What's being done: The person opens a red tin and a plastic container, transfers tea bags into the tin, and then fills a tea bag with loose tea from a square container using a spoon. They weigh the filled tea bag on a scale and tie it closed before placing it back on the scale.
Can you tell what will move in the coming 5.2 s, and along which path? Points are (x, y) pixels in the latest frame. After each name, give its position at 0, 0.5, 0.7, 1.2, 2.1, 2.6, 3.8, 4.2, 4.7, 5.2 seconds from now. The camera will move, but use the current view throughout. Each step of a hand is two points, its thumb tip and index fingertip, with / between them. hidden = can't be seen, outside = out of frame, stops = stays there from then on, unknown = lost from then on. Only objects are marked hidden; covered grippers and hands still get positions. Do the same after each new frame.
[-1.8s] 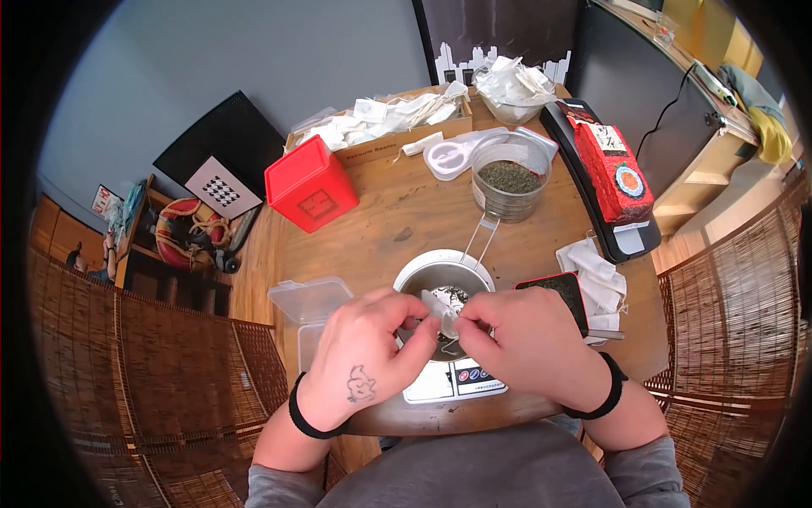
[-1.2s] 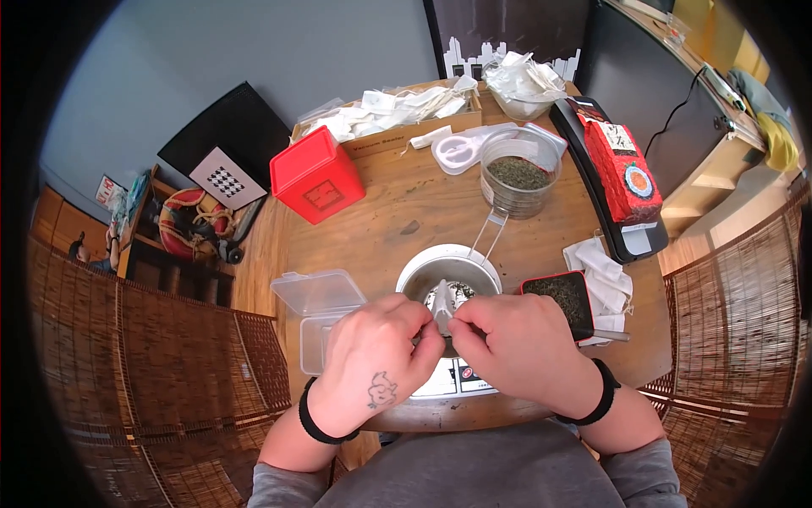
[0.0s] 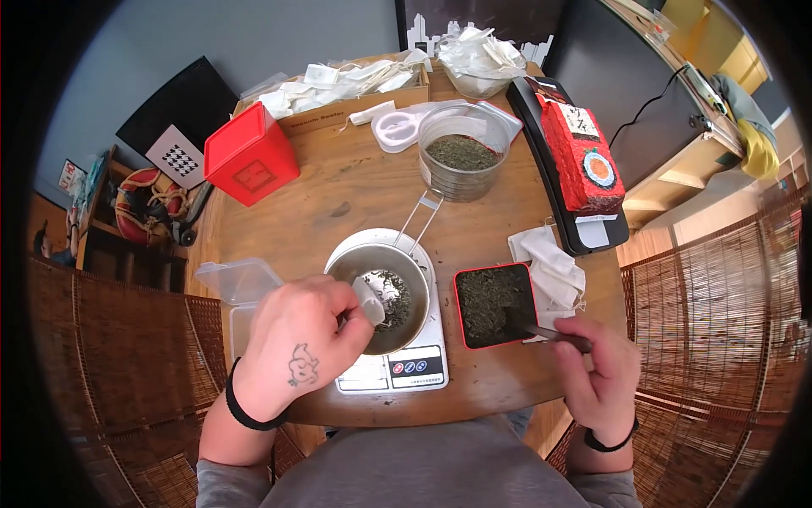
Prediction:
white drawstring tea bag: (369, 302) (376, 298) (380, 300) (387, 299) (386, 303) (385, 306) (388, 300) (381, 298) stops
metal spoon: (543, 331) (546, 312) (549, 312) (541, 314) (437, 350) (523, 353) (541, 312) (467, 311) (436, 346) (529, 324)
left hand: (354, 313)/(343, 318) (363, 307)/(354, 312) (366, 306)/(356, 311) (371, 303)/(364, 309) (375, 315)/(373, 319) (370, 314)/(366, 322) (372, 309)/(369, 314) (375, 310)/(371, 316) (373, 310)/(368, 314) (361, 307)/(358, 312)
right hand: (560, 346)/(563, 325) (581, 321)/(576, 310) (585, 316)/(578, 305) (600, 313)/(586, 304) (457, 385)/(455, 365) (528, 380)/(531, 359) (599, 312)/(589, 302) (518, 319)/(509, 299) (462, 381)/(461, 362) (554, 356)/(554, 339)

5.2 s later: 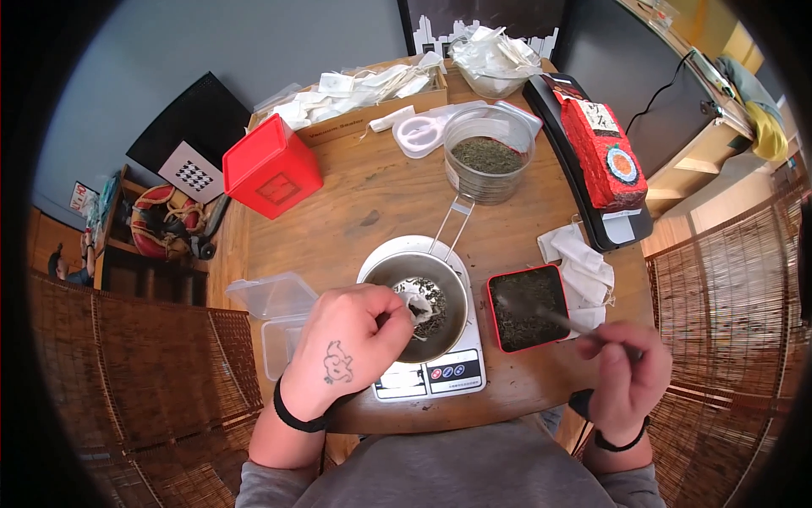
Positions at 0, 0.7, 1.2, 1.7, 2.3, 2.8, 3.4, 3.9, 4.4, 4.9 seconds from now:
white drawstring tea bag: (417, 306) (422, 310) (428, 311) (416, 309) (418, 314) (417, 315) (423, 317) (429, 318) (420, 313) (416, 317)
metal spoon: (566, 324) (572, 318) (570, 317) (495, 338) (489, 356) (582, 320) (576, 314) (532, 321) (487, 324) (467, 319)
left hand: (402, 317)/(398, 322) (407, 319)/(400, 324) (409, 320)/(405, 328) (411, 323)/(405, 327) (403, 321)/(402, 329) (400, 325)/(397, 332) (406, 324)/(400, 333) (412, 327)/(411, 332) (412, 331)/(409, 331) (405, 331)/(402, 333)
right hand: (592, 354)/(592, 338) (613, 317)/(604, 308) (626, 315)/(614, 305) (524, 363)/(525, 342) (512, 394)/(508, 375) (603, 340)/(600, 331) (624, 307)/(612, 303) (597, 310)/(581, 299) (513, 323)/(512, 307) (494, 313)/(487, 302)

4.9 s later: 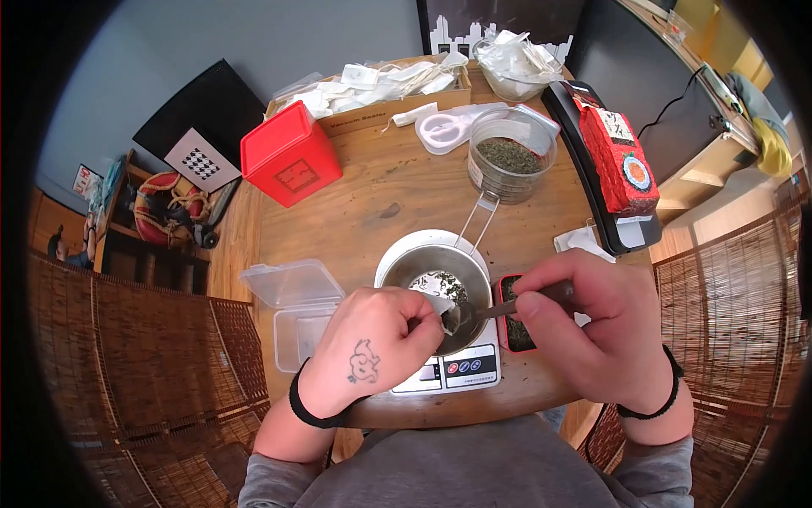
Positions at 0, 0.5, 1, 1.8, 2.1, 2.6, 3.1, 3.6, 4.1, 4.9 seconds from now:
white drawstring tea bag: (441, 309) (438, 306) (450, 298) (461, 297) (455, 296) (443, 299) (442, 303) (440, 304) (442, 302) (459, 307)
metal spoon: (505, 307) (580, 292) (591, 306) (579, 301) (539, 298) (518, 305) (510, 310) (594, 308) (590, 309) (572, 301)
left hand: (431, 322)/(426, 324) (423, 314)/(416, 324) (433, 304)/(429, 312) (444, 304)/(442, 312) (448, 307)/(443, 315) (433, 316)/(431, 319) (429, 314)/(425, 318) (426, 311)/(420, 315) (429, 306)/(420, 313) (441, 314)/(436, 321)
right hand: (531, 302)/(525, 292) (616, 290)/(611, 279) (605, 317)/(604, 306) (635, 288)/(619, 283) (593, 285)/(578, 278) (531, 316)/(538, 297) (527, 324)/(532, 308) (627, 311)/(625, 303) (619, 302)/(609, 299) (627, 284)/(611, 278)

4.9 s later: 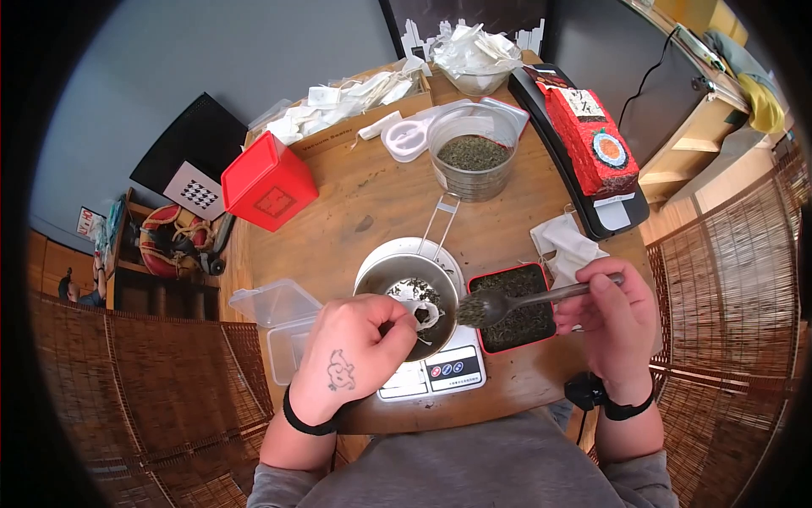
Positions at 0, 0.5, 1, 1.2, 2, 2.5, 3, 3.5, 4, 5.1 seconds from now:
white drawstring tea bag: (422, 314) (410, 310) (402, 310) (404, 311) (407, 313) (419, 313) (422, 312) (410, 312) (408, 311) (416, 309)
metal spoon: (539, 297) (487, 303) (462, 322) (478, 328) (561, 305) (572, 302) (547, 303) (485, 318) (489, 334) (571, 294)
right hand: (599, 274)/(581, 269) (521, 299)/(513, 285) (480, 337)/(480, 316) (504, 345)/(504, 328) (580, 312)/(574, 303) (622, 290)/(610, 286) (608, 287)/(594, 282) (526, 312)/(521, 294) (515, 358)/(514, 336) (619, 278)/(606, 277)

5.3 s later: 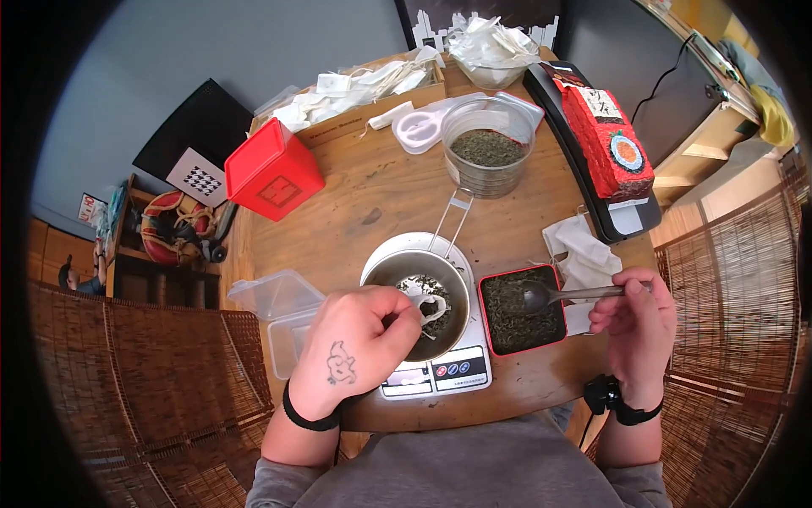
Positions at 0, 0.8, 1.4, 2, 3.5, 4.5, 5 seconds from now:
white drawstring tea bag: (430, 306) (418, 303) (417, 304) (419, 311) (421, 304) (418, 312) (410, 308)
metal spoon: (575, 295) (492, 312) (486, 319) (510, 314) (576, 298) (527, 347) (573, 316)
left hand: (410, 314)/(407, 322) (408, 314)/(409, 321) (408, 316)/(409, 322) (398, 323)/(398, 328) (404, 308)/(400, 318) (393, 314)/(396, 318) (389, 313)/(393, 318)
right hand: (635, 278)/(619, 274) (535, 314)/(529, 300) (518, 330)/(521, 312) (551, 323)/(551, 304) (629, 281)/(616, 281) (536, 390)/(540, 368) (604, 317)/(596, 312)

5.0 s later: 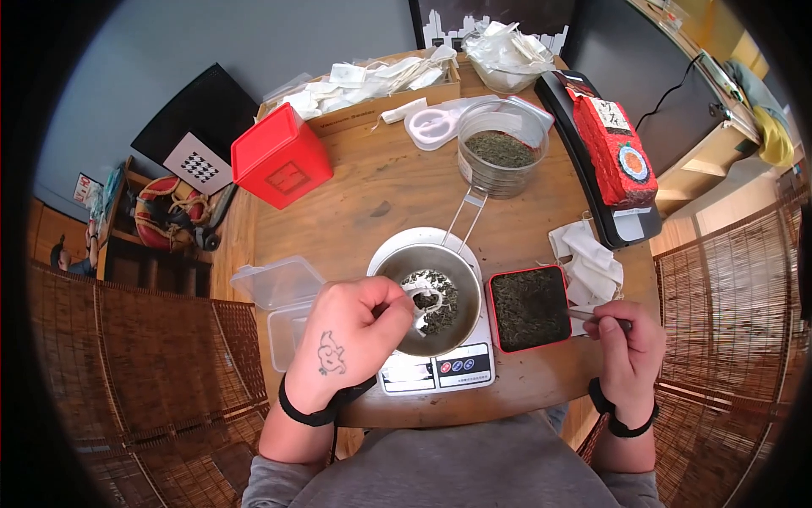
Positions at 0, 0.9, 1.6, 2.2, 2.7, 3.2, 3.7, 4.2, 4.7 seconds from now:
white drawstring tea bag: (422, 301) (441, 308) (429, 309) (421, 304) (420, 307) (441, 317) (450, 312) (435, 313) (428, 312)
metal spoon: (580, 315) (548, 304) (490, 347) (579, 320) (591, 313) (580, 306) (562, 305) (509, 321) (489, 342)
left hand: (402, 305)/(405, 311) (423, 311)/(418, 319) (420, 313)/(413, 320) (400, 307)/(401, 311) (402, 305)/(401, 314) (419, 319)/(415, 326) (428, 315)/(426, 321) (423, 311)/(419, 321) (413, 310)/(410, 320)
right hand: (609, 317)/(602, 311) (616, 283)/(599, 280) (516, 392)/(517, 372) (618, 331)/(612, 323) (627, 321)/(619, 313) (625, 298)/(614, 294) (632, 288)/(614, 284) (547, 341)/(548, 321) (519, 381)/(520, 359)

